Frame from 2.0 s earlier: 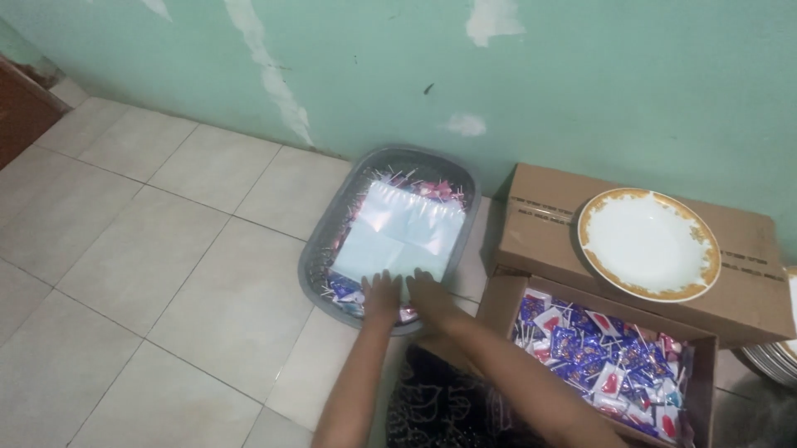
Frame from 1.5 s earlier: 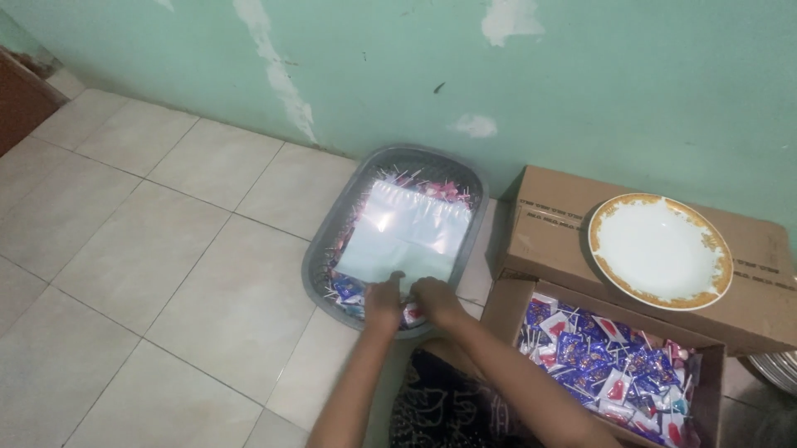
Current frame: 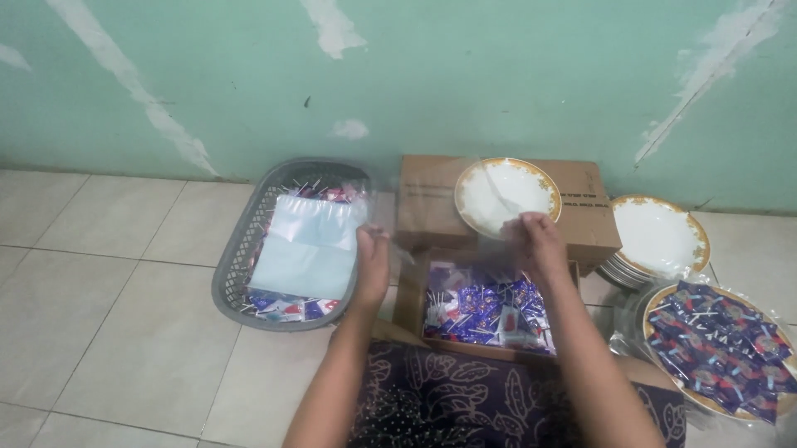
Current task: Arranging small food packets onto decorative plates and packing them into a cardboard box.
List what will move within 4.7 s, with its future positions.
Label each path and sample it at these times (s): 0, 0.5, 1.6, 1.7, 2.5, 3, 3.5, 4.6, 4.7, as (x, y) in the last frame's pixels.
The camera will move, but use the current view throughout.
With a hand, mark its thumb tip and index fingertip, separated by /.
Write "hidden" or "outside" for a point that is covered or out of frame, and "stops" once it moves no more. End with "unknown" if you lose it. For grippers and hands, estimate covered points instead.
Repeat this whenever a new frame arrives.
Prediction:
white plate with gold rim: (507, 198) (507, 198) (507, 198) (507, 198) (515, 194) (566, 223) (555, 297) (469, 318) (469, 320)
clear plastic bag: (442, 218) (480, 208) (497, 199) (496, 197) (498, 197) (485, 201) (505, 195) (511, 211) (508, 212)
left hand: (389, 232)/(385, 229) (426, 254)/(431, 266) (450, 238)/(445, 242) (448, 236)/(443, 242) (438, 231)/(436, 241) (430, 226)/(426, 236) (464, 228)/(453, 235) (470, 248)/(460, 253) (465, 250)/(458, 253)
right hand: (524, 218)/(520, 218) (516, 250)/(546, 247) (534, 237)/(548, 226) (545, 238)/(559, 231) (566, 213)/(552, 210) (607, 249)/(621, 236) (617, 302)/(606, 297) (514, 301)/(498, 304) (511, 299)/(494, 303)

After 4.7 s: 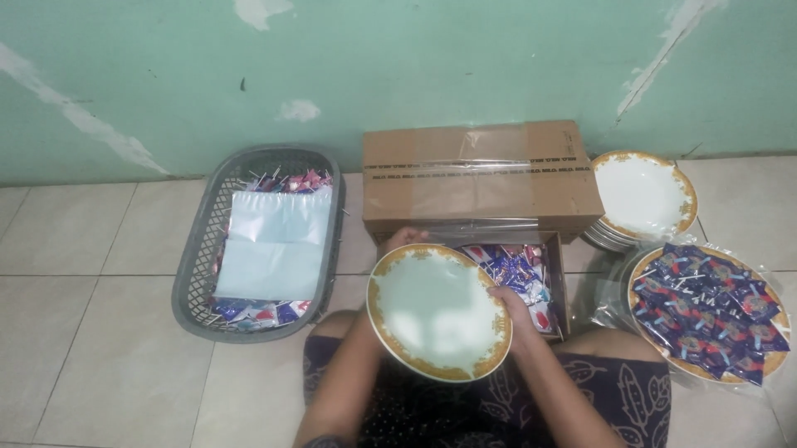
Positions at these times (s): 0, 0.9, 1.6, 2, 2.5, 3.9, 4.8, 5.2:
white plate with gold rim: (440, 311) (450, 336) (443, 333) (438, 325) (443, 322) (475, 213) (463, 201) (463, 201)
clear plastic bag: (476, 187) (468, 193) (464, 197) (467, 195) (462, 199) (466, 174) stops
left hand: (432, 234)/(426, 237) (418, 244)/(416, 241) (425, 250)/(420, 251) (428, 264)/(425, 249) (413, 242)/(412, 245) (422, 217)/(415, 215) (435, 314)/(437, 300) (432, 316)/(439, 305)
right hand: (482, 285)/(466, 288) (491, 305)/(476, 311) (486, 302)/(472, 307) (475, 295)/(462, 298) (485, 295)/(473, 297) (514, 228)/(519, 216) (485, 311)/(479, 304) (479, 308)/(473, 299)

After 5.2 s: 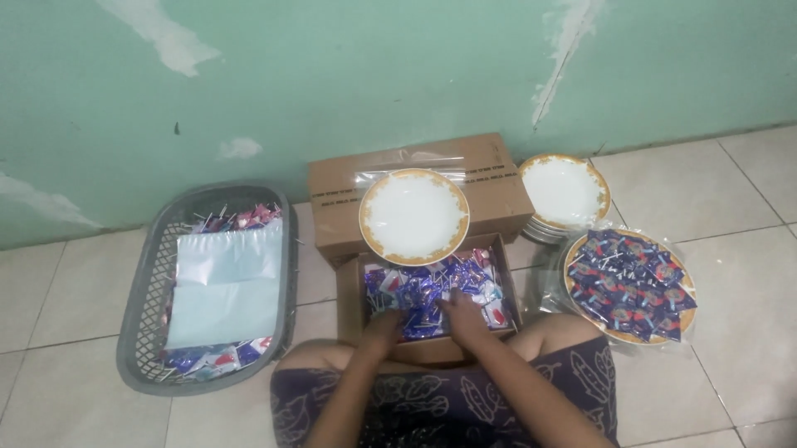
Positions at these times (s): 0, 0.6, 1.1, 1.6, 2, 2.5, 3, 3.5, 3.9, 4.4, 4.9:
purple lollipop packet: hidden hidden hidden hidden hidden (470, 285) (438, 225) (430, 211) (427, 210) stops
purple lollipop packet: hidden hidden hidden hidden hidden hidden (385, 300) (407, 250) (411, 222) (411, 211) (410, 207)
left hand: (402, 330)/(407, 319) (383, 306)/(389, 296) (381, 305)/(385, 297) (393, 302)/(392, 301) (411, 292)/(411, 283) (375, 314)/(378, 309) (375, 299)/(379, 294) (397, 272)/(399, 269) (408, 244)/(404, 246) (415, 238)/(412, 239) (393, 288)/(397, 281)
right hand: (445, 315)/(438, 308) (459, 301)/(455, 291) (465, 295)/(460, 288) (479, 311)/(478, 308) (479, 309)/(475, 308) (477, 277)/(474, 273) (452, 250)/(455, 242) (445, 237)/(444, 233) (442, 235)/(439, 235) (433, 236)/(434, 233) (483, 255)/(482, 255)

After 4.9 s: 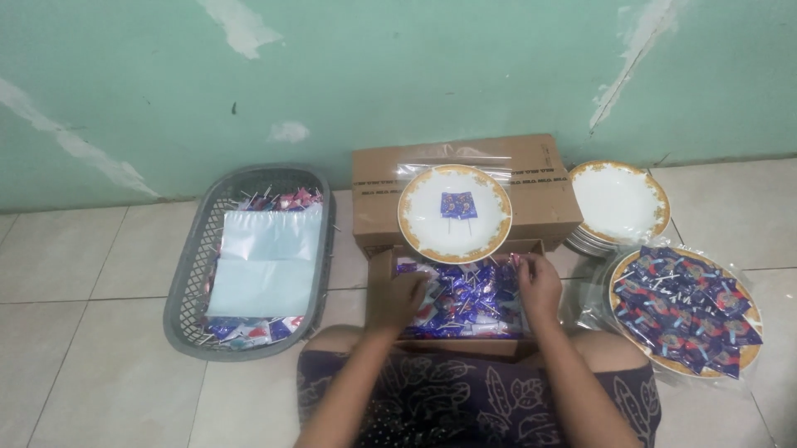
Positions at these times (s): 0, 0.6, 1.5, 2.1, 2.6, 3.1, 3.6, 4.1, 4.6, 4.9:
left hand: (427, 285)/(430, 279) (428, 321)/(433, 309) (424, 325)/(428, 308) (426, 315)/(426, 311) (428, 311)/(429, 306) (416, 296)/(414, 289) (419, 303)/(422, 299) (426, 324)/(434, 315) (424, 325)/(429, 311) (419, 291)/(422, 291)
right hand: (523, 262)/(522, 262) (487, 293)/(481, 279) (519, 267)/(522, 251) (485, 304)/(488, 305) (500, 305)/(503, 302) (508, 301)/(508, 299) (466, 328)/(462, 313) (477, 308)/(470, 299) (477, 297)/(472, 287) (479, 299)/(473, 290)

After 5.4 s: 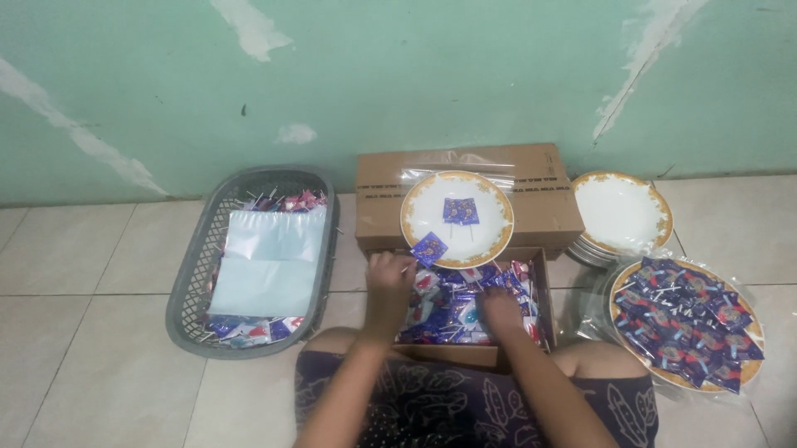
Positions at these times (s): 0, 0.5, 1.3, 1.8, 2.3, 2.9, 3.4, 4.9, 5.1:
purple lollipop packet: (428, 249) (429, 227) (439, 213) stops
purple lollipop packet: hidden hidden (482, 295) (451, 267) (440, 230) (426, 211) stops
purple lollipop packet: hidden hidden hidden hidden hidden hidden hidden (479, 278) (471, 254)
left hand: (418, 265)/(416, 267) (421, 240)/(419, 243) (422, 282)/(428, 277) (423, 330)/(425, 316) (420, 321)/(426, 332) (421, 311)/(422, 302) (426, 315)/(423, 301) stops
right hand: (485, 308)/(480, 303) (483, 310)/(481, 303) (497, 303)/(493, 300) (477, 284)/(476, 282) (463, 244)/(458, 251) (443, 274)/(438, 272) (487, 288)/(485, 286) (508, 289)/(507, 287) (494, 266)/(495, 266)

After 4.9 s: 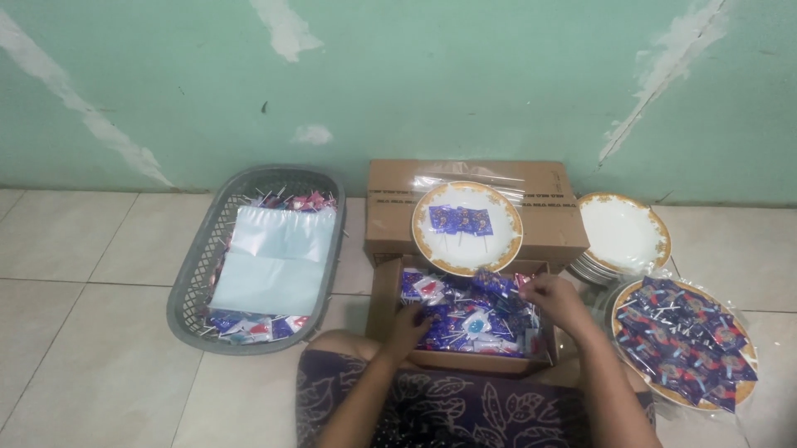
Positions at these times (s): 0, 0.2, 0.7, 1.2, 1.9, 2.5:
purple lollipop packet: (493, 284) (485, 261) (489, 234) (488, 218) stops
purple lollipop packet: hidden hidden hidden hidden (446, 316) (482, 257)
left hand: (438, 321)/(431, 311) (435, 321)/(430, 311) (437, 322)/(432, 310) (438, 323)/(432, 311) (434, 314)/(427, 305) (425, 305)/(427, 304)
right hand: (521, 296)/(519, 295) (507, 274)/(507, 274) (507, 257)/(506, 256) (497, 240)/(500, 237) (457, 338)/(458, 329) (507, 272)/(504, 268)

